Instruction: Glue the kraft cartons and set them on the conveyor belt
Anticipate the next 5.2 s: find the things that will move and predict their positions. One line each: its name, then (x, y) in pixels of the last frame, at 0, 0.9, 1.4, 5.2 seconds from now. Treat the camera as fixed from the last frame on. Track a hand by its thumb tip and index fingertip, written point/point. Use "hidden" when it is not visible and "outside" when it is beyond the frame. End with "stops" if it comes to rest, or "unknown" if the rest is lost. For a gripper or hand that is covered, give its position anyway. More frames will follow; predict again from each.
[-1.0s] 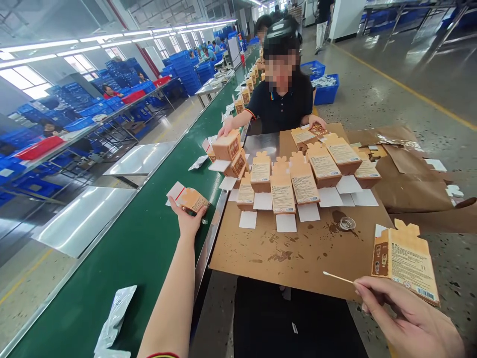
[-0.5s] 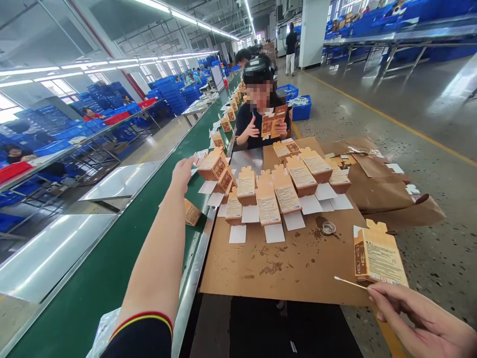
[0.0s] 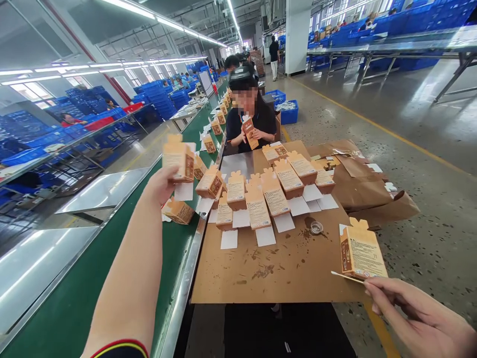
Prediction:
cotton swab: hidden (317, 230) (267, 273) (342, 282)
kraft carton: (179, 161) (232, 253) (237, 256) (189, 202)
left hand: (184, 163)/(182, 166) (243, 260)/(230, 249) (245, 261)/(230, 250) (219, 211)/(213, 213)

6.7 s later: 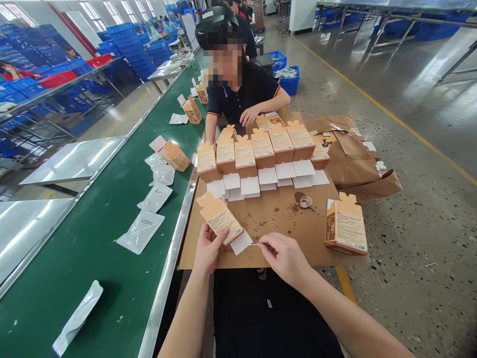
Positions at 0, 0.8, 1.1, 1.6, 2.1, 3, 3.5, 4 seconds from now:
cotton swab: (254, 245) (274, 247) (278, 254) (269, 253) (297, 249) (310, 199) (284, 226) (263, 243)
kraft carton: (221, 219) (231, 236) (171, 244) (130, 249) (162, 152) stops
kraft carton: hidden hidden (213, 128) (213, 128) (213, 128) (192, 224) (227, 226) (228, 229)
left hand: (227, 226)/(221, 220) (243, 246)/(224, 237) (192, 249)/(159, 255) (162, 248)/(126, 254) (116, 255)/(60, 266) (196, 229)/(190, 206) (238, 236)/(227, 229) (241, 241)/(228, 231)
right hand: (264, 241)/(260, 250) (285, 246)/(281, 256) (289, 253)/(286, 263) (281, 251)/(279, 261) (309, 250)/(307, 256) (315, 195)/(314, 204) (294, 224)/(288, 230) (270, 240)/(266, 249)

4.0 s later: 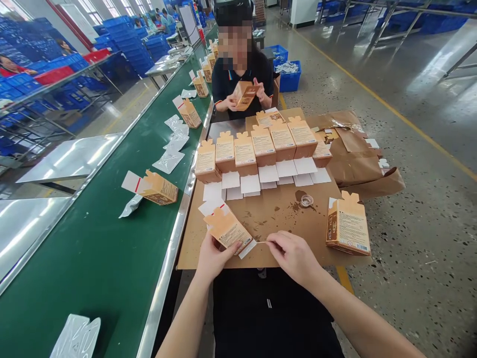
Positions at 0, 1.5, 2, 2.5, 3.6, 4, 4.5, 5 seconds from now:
cotton swab: (262, 243) (309, 245) (310, 246) (311, 247) (327, 242) (313, 200) (287, 220) (267, 234)
kraft carton: (227, 228) (116, 238) (145, 213) (150, 204) (154, 173) stops
kraft carton: hidden (205, 153) (205, 153) (205, 153) (199, 155) (207, 222) (224, 221) (229, 226)
left hand: (240, 241)/(228, 230) (97, 254)/(30, 271) (162, 219)/(118, 213) (168, 210)/(148, 206) (195, 152)/(190, 150) (211, 229)/(205, 214) (233, 229)/(222, 218) (241, 239)/(223, 224)
right hand: (270, 240)/(266, 248) (322, 249)/(320, 254) unknown

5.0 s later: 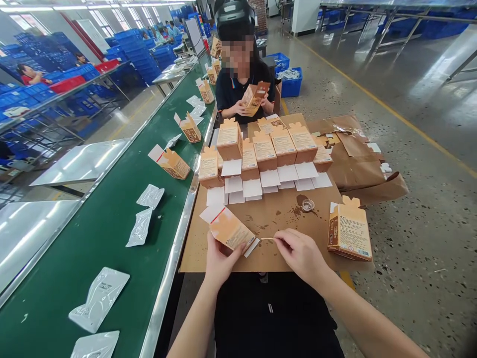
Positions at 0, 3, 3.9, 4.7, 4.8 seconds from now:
cotton swab: (268, 239) hidden (336, 235) (294, 219) (278, 231)
kraft carton: (231, 230) (159, 197) (167, 163) stops
kraft carton: hidden (214, 150) (192, 146) (222, 222) (222, 222)
left hand: (243, 242)/(225, 228) (182, 201)/(155, 194) (187, 156)/(182, 155) (234, 234)/(218, 221) (234, 234)/(219, 222)

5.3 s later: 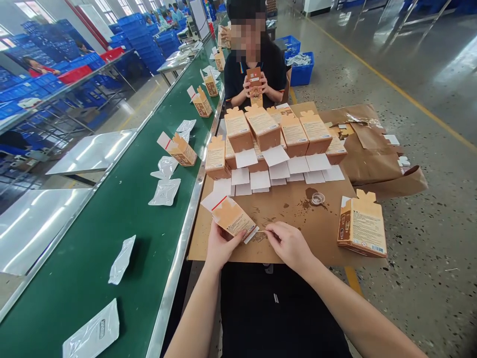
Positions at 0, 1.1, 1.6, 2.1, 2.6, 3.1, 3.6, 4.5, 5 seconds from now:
cotton swab: (262, 231) (280, 240) (330, 239) (338, 204) (319, 196) (266, 237) (287, 243) (295, 243) (314, 238)
kraft carton: (233, 216) (144, 230) (147, 211) stops
kraft carton: hidden (212, 136) (212, 136) (196, 140) (238, 220) (241, 217) (252, 228) (130, 234) (130, 234)
left hand: (246, 230)/(229, 217) (173, 231)/(140, 232) (160, 186)/(149, 185) (203, 158)/(195, 154) (248, 231)/(232, 215) (249, 230)/(232, 213) (254, 241)/(244, 227) (162, 252)/(120, 265) (195, 132)/(194, 144)
right hand: (267, 230)/(264, 239) (294, 239)/(290, 249) (349, 245)/(345, 249) (360, 208)/(351, 213) (326, 194)/(323, 203) (268, 235)/(265, 243) (298, 242)/(295, 252) (312, 243)/(309, 252) (334, 237)/(329, 245)

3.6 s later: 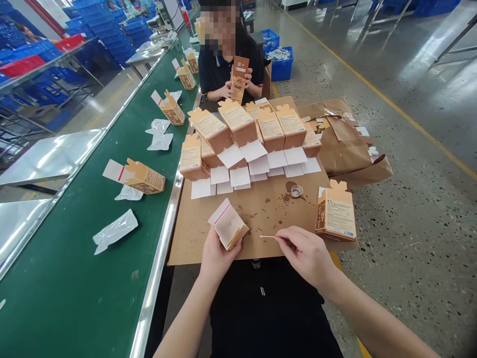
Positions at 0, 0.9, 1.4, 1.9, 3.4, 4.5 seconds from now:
cotton swab: (269, 237) (276, 235) (292, 229) (308, 191) (261, 223) (283, 228)
kraft carton: (229, 226) (87, 246) stops
kraft carton: hidden (191, 129) (191, 129) (113, 154) (222, 217) (107, 254)
left hand: (238, 237)/(229, 225) (141, 260)/(92, 279) (166, 128)/(168, 142) (146, 170)/(146, 156) (236, 227)/(218, 215) (141, 249)/(94, 268)
right hand: (280, 234)/(277, 244) (291, 234)/(288, 243) (310, 226)/(305, 235) (323, 190)/(319, 197) (271, 222)/(267, 230) (295, 226)/(292, 235)

